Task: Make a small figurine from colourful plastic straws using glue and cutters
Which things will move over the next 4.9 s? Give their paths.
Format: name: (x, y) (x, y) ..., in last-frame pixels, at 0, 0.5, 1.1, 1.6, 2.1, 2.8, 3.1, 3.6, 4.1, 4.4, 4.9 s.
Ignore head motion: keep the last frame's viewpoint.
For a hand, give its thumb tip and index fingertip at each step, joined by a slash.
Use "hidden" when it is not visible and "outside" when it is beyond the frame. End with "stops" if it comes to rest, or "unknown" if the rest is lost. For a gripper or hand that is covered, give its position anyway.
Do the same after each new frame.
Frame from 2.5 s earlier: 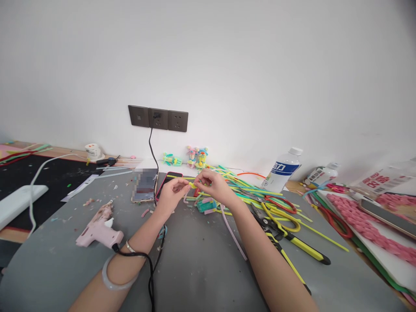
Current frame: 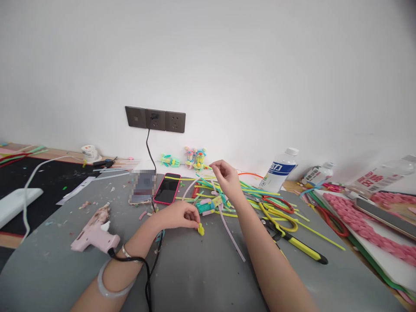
pink hot glue gun: (95, 234) (95, 234) (95, 234) (95, 234) (95, 234) (92, 231) (88, 195) (221, 169) (225, 170) stops
long translucent glue stick: (113, 176) (113, 176) (112, 173) (130, 162) (195, 179) (191, 184) (192, 183) (190, 172) (195, 181) (196, 182) (193, 184)
right hand: (212, 166)/(211, 170) (141, 164)/(138, 170) (126, 173)/(128, 167) (148, 144)/(148, 148) (201, 157)/(202, 166) (94, 252)/(107, 246) (83, 230)/(104, 217) (223, 175)/(218, 183) (227, 178)/(221, 181) (229, 177)/(223, 184) (227, 180)/(225, 186)

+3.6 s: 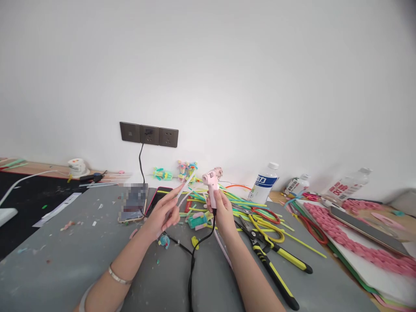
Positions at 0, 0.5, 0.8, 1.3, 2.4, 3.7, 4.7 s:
pink hot glue gun: (213, 183) (216, 184) (217, 183) (218, 183) (204, 189) (198, 189) (196, 191)
long translucent glue stick: (184, 186) (188, 195) (189, 196) (186, 198) (157, 209) (145, 218) (151, 241)
left hand: (179, 198)/(185, 186) (182, 204)/(191, 194) (183, 204)/(192, 194) (181, 204)/(191, 195) (173, 196)/(179, 193) (179, 200)/(182, 197) (180, 205)/(186, 202)
right hand: (215, 189)/(210, 197) (219, 191)/(213, 195) (220, 191)/(215, 198) (219, 194)/(216, 199) (208, 196)/(204, 204) (202, 201)/(199, 206) (200, 204)/(194, 205)

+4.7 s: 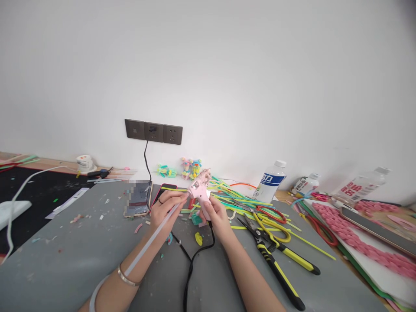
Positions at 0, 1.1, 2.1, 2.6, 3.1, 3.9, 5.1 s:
pink hot glue gun: (200, 188) (196, 188) (201, 187) (222, 183) (229, 186) (240, 201) (234, 226)
long translucent glue stick: (155, 235) (152, 228) (159, 221) (194, 197) (278, 229) (300, 229) (306, 241)
left hand: (184, 201)/(189, 198) (183, 198)/(179, 196) (180, 196)/(179, 216) (199, 228)/(199, 228) (199, 241)/(197, 239) (201, 237)/(195, 235) (193, 220)/(195, 216)
right hand: (204, 201)/(198, 202) (200, 202)/(194, 205) (202, 199)/(197, 193) (223, 189)/(216, 193) (236, 188)/(219, 197) (247, 202)/(224, 204) (234, 228)/(225, 239)

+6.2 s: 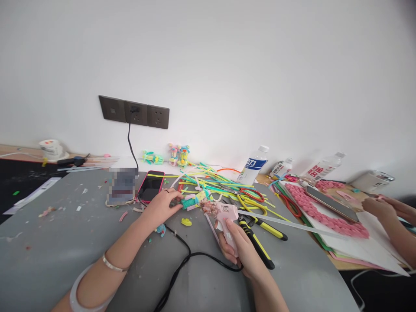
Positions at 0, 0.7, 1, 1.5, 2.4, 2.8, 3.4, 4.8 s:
pink hot glue gun: (224, 214) (223, 215) (224, 214) (233, 209) (222, 185) (86, 187) (78, 212) (84, 211)
long translucent glue stick: (292, 225) (293, 226) (296, 230) (315, 232) (316, 187) outside (15, 274) (35, 270)
small folded yellow straw piece: (187, 222) (187, 222) (187, 222) (187, 222) (187, 222) (187, 222) (187, 222) (201, 196)
left hand: (181, 205)/(183, 202) (181, 205)/(183, 202) (181, 205)/(183, 202) (179, 198)/(179, 201) (184, 198)/(170, 211) unknown
right hand: (225, 217)/(215, 230) (221, 218)/(220, 232) (224, 218)/(218, 230) (233, 214)/(227, 230) (215, 193)/(215, 185) (88, 209)/(97, 168) (99, 225)/(98, 204) (201, 195)/(204, 200)

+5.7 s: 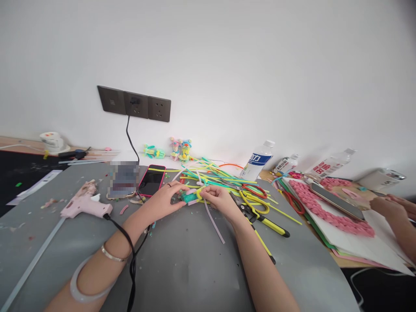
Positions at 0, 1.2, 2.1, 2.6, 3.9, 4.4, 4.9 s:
left hand: (184, 202)/(190, 192) (185, 201)/(191, 192) (186, 203)/(195, 196) (188, 211)/(201, 205) (187, 209)/(198, 201) unknown
right hand: (198, 191)/(203, 197) (200, 190)/(203, 195) (198, 195)/(202, 200) (197, 195)/(202, 200) (221, 177)/(218, 188) (199, 192)/(198, 195) (199, 191)/(198, 194)

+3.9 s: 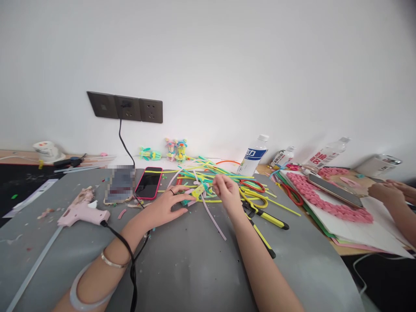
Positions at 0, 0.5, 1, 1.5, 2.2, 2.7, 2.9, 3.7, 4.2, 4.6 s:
right hand: (217, 175)/(215, 186) (196, 191)/(196, 194) (196, 190)/(195, 193) (198, 189)/(197, 192) (210, 178)/(211, 188) (211, 177)/(212, 186) (213, 177)/(213, 186) (195, 193)/(199, 196) stops

